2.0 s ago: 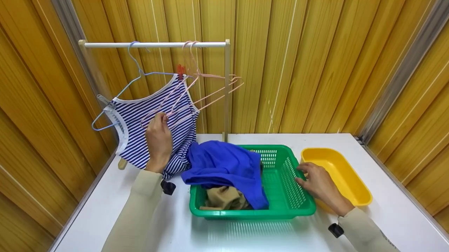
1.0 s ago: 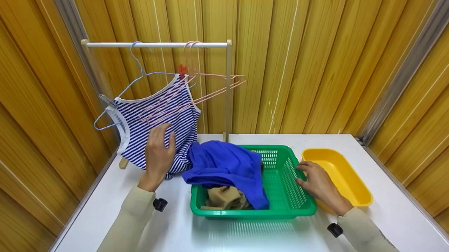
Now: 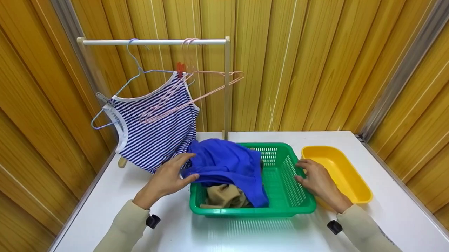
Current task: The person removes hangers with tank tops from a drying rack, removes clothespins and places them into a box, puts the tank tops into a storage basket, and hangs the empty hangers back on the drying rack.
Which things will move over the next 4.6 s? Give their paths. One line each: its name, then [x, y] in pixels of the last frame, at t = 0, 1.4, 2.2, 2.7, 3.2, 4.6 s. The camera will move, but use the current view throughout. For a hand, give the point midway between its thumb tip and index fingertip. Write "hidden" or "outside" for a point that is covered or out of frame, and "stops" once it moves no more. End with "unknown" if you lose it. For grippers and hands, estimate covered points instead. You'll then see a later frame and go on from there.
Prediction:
left hand: [200, 167] [223, 196] [203, 162] [201, 163] [200, 152] [223, 184]

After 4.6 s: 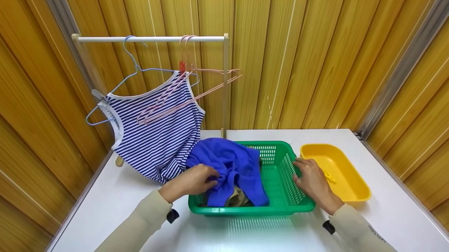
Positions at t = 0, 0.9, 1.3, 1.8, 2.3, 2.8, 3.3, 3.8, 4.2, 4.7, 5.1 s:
solid blue tank top: [227, 168] [227, 168] [227, 167] [227, 166] [230, 170] [231, 172] [228, 172] [228, 173] [227, 173] [233, 173] [238, 180]
left hand: [222, 183] [198, 154] [196, 147] [200, 137] [222, 140] [233, 186] [214, 154] [207, 158] [208, 149] [237, 142] [246, 170]

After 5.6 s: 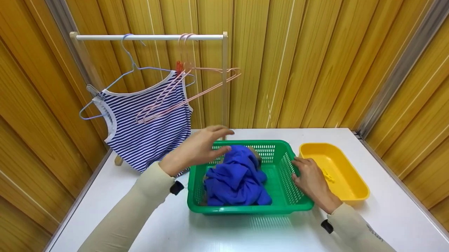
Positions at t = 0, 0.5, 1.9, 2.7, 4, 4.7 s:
light blue hanger: [135, 69] [135, 69] [135, 69] [137, 69] [148, 69] [143, 64]
red clothespin: [180, 67] [180, 67] [180, 67] [180, 67] [183, 68] [180, 57]
gray clothespin: [94, 91] [94, 91] [94, 91] [94, 91] [110, 94] [105, 94]
left hand: [236, 144] [196, 118] [101, 102] [105, 107] [126, 110] [122, 109]

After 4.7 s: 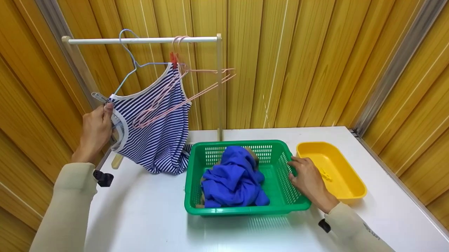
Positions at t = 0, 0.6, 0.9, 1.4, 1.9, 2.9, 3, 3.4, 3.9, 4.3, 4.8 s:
striped tank top: [152, 126] [151, 123] [152, 126] [154, 133] [158, 137] [164, 145] [163, 144] [164, 147] [164, 148] [165, 151] [165, 155]
light blue hanger: [138, 67] [131, 66] [130, 72] [137, 83] [144, 90] [152, 106] [151, 106] [151, 111] [151, 114] [153, 117] [155, 125]
red clothespin: [174, 59] [168, 51] [168, 56] [174, 67] [182, 74] [195, 91] [195, 91] [194, 96] [188, 103] [192, 108] [196, 115]
gray clothespin: [100, 98] [94, 105] [95, 113] [101, 122] [107, 128] [112, 141] [111, 141] [109, 145] [109, 147] [110, 152] [111, 158]
left hand: [117, 113] [114, 118] [114, 125] [119, 134] [123, 141] [126, 154] [126, 155] [125, 159] [123, 161] [124, 165] [124, 172]

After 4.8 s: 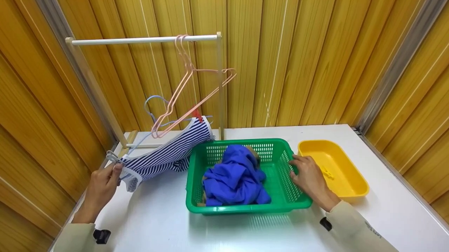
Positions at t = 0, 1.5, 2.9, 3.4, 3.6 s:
striped tank top: [167, 155] [170, 158] [184, 148] [192, 130] [195, 121]
light blue hanger: [156, 125] [177, 144] [192, 112] [194, 88] [188, 78]
red clothespin: [197, 114] [218, 128] [240, 95] [243, 69] [242, 54]
gray clothespin: [114, 157] [128, 169] [140, 143] [141, 123] [137, 119]
left hand: [126, 171] [136, 186] [150, 157] [153, 139] [153, 135]

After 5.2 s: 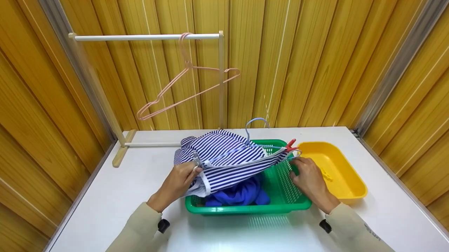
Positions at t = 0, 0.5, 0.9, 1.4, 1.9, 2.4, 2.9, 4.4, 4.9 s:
red clothespin: [290, 146] [290, 148] [289, 147] [288, 147] [288, 147] [288, 149] [292, 143] [324, 179] [324, 179]
right hand: [294, 169] [294, 167] [298, 161] [296, 145] [294, 147] [294, 150] [301, 144] [319, 165] [300, 156]

